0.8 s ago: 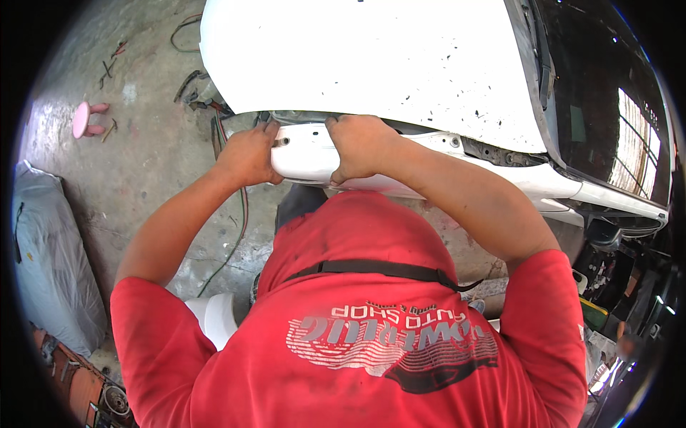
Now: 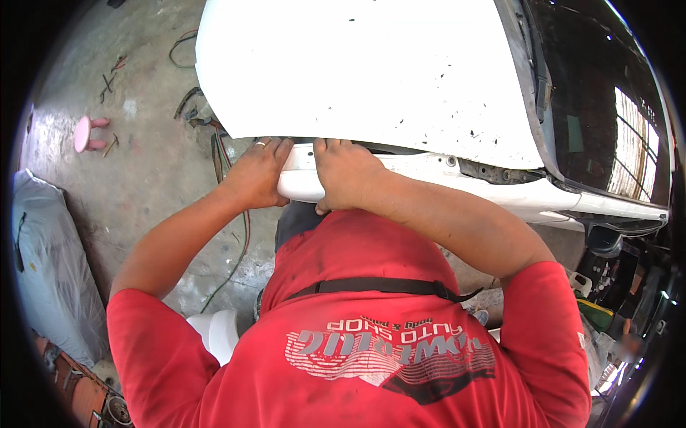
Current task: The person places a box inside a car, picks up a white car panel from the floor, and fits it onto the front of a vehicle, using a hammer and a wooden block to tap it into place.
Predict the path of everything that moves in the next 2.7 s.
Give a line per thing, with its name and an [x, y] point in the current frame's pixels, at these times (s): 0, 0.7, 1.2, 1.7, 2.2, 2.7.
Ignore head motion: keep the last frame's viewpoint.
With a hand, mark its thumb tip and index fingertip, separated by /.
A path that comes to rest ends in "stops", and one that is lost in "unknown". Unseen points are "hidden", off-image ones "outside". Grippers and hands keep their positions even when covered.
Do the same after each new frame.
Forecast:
white car fender panel: [413, 178] [411, 175] [452, 192] [433, 184] [457, 182] [453, 183]
left hand: [281, 201]/[288, 142] [281, 202]/[292, 150] [287, 202]/[286, 145] [280, 206]/[268, 163] [276, 149]/[273, 150] [273, 145]/[271, 150]
right hand: [325, 209]/[329, 150] [329, 207]/[329, 154] [387, 206]/[394, 160] [436, 197]/[455, 166] [563, 184]/[584, 177] [560, 179]/[570, 159]

